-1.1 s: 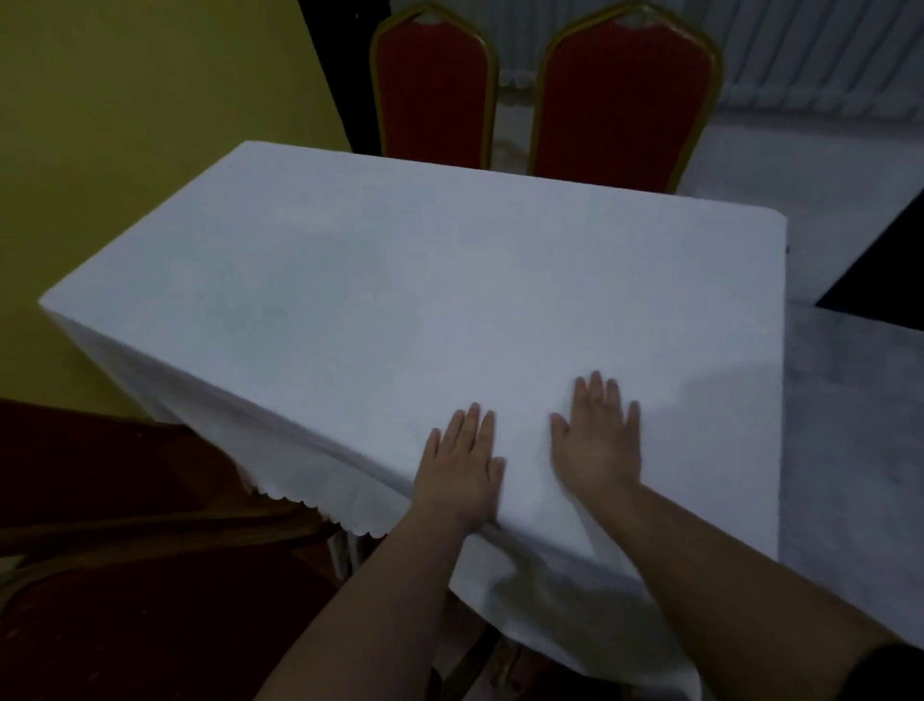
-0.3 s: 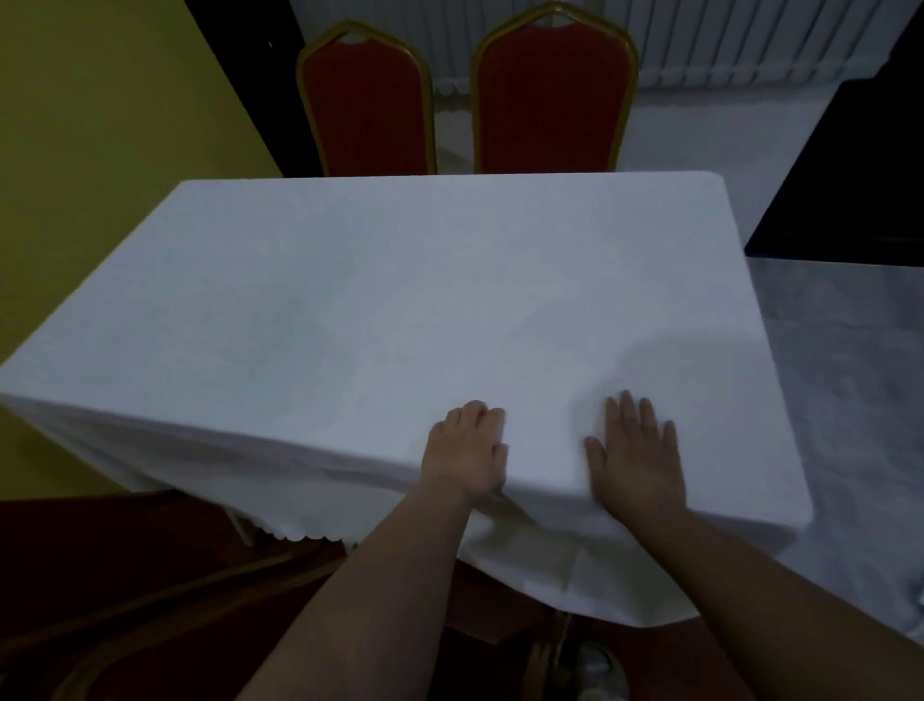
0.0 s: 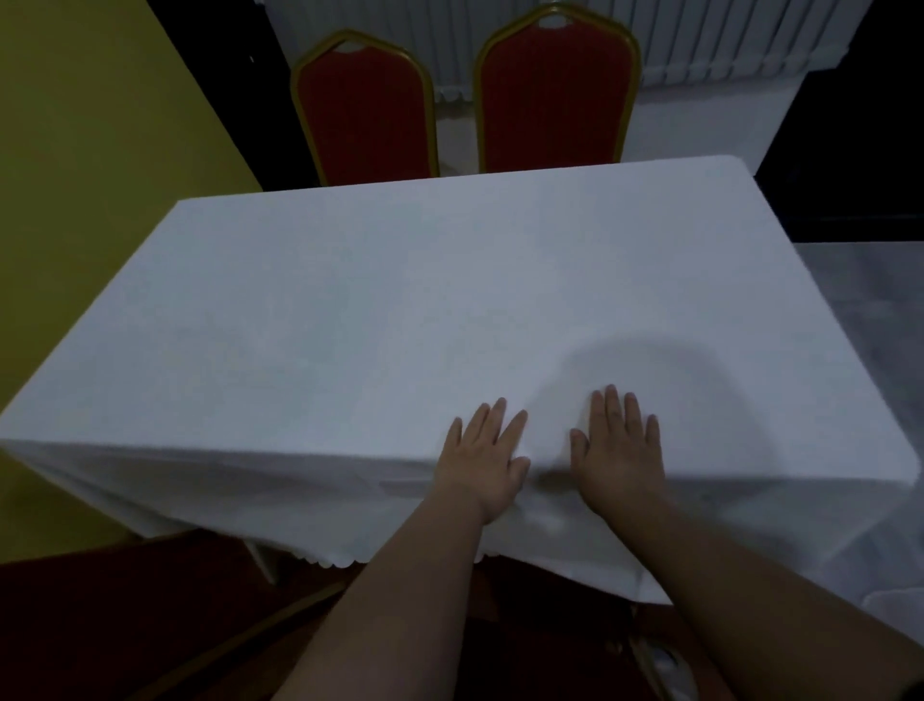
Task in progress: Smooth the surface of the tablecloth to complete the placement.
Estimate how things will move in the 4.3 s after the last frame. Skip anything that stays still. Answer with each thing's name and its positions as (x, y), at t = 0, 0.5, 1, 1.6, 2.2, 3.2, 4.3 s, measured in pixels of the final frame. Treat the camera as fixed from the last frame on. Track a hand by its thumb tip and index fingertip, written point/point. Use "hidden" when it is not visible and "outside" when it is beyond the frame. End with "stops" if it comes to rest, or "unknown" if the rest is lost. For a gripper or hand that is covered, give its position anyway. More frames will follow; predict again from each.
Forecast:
white tablecloth: (455, 318) (429, 311) (437, 305) (354, 307) (285, 302) (317, 315) (384, 311)
left hand: (523, 453)/(520, 406) (436, 413)/(425, 373) (439, 398)/(424, 359) (268, 381)/(270, 347) (127, 374)/(108, 351) (174, 391)/(155, 363) (456, 381)/(454, 343)
right hand: (578, 426)/(602, 387) (439, 411)/(450, 374) (627, 372)/(652, 345) (309, 372)/(345, 339) (161, 371)/(197, 334) (255, 381)/(294, 345) (655, 402)/(687, 373)

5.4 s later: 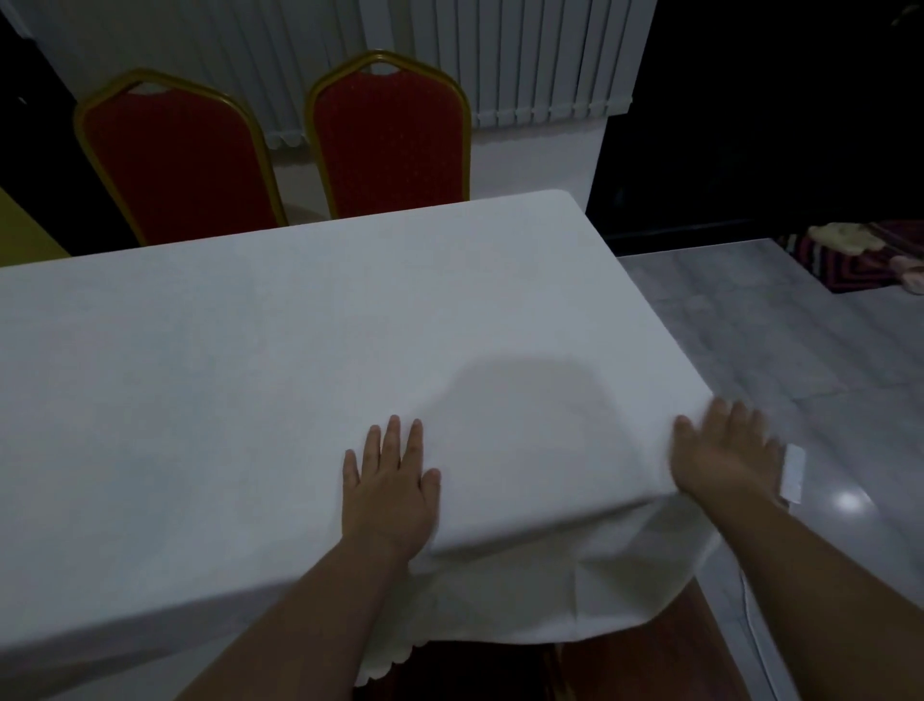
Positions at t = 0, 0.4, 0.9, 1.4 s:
white tablecloth: (267, 390) (222, 417) (274, 404) (382, 394)
left hand: (430, 462)/(410, 414) (462, 525)/(444, 465) (519, 491)/(463, 455) (712, 501)/(653, 450)
right hand: (679, 431)/(704, 436) (519, 547)/(521, 484) (747, 492)/(735, 445) (781, 441)/(760, 413)

